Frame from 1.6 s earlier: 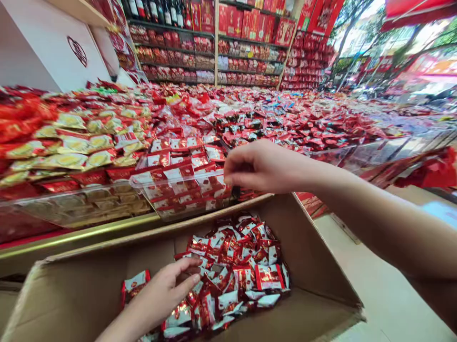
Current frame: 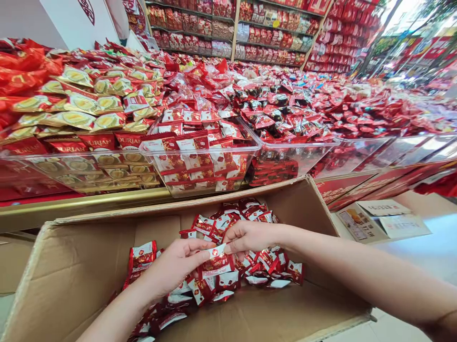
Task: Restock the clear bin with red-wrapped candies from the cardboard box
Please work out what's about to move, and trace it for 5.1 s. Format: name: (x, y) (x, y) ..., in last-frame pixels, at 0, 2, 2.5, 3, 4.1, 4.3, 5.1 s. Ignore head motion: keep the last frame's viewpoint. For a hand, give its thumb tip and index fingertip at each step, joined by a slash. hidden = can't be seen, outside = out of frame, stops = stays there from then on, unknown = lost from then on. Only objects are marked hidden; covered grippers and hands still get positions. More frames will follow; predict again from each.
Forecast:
red and white wrapped candy: (217, 260) (209, 120) (207, 133) (207, 135) (229, 128) stops
right hand: (227, 254)/(231, 259) (210, 117)/(205, 111) (209, 130)/(209, 134) (225, 133)/(222, 140) (245, 122)/(238, 128) (271, 212)/(264, 222) (245, 276)/(246, 267)

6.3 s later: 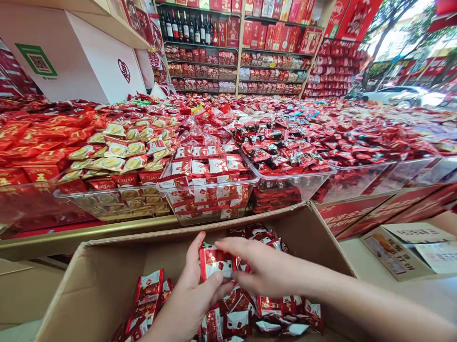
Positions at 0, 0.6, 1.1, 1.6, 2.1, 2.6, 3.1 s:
red and white wrapped candy: (217, 264) (236, 248) (243, 159) (234, 164) (230, 161) (231, 161) (227, 162)
left hand: (225, 265)/(205, 234) (233, 255)/(229, 224) (224, 174)/(217, 182) (221, 172)/(218, 177) (222, 173)/(218, 180) stops
right hand: (234, 277)/(212, 250) (236, 244)/(238, 246) (258, 149)/(262, 142) (250, 165)/(247, 165) (251, 171)/(243, 174) (250, 166)/(243, 171) unknown

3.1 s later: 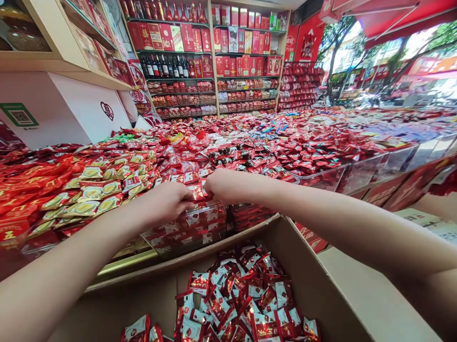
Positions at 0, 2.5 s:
red and white wrapped candy: (199, 192) (186, 198)
left hand: (195, 204)/(192, 210) (189, 326)/(205, 303)

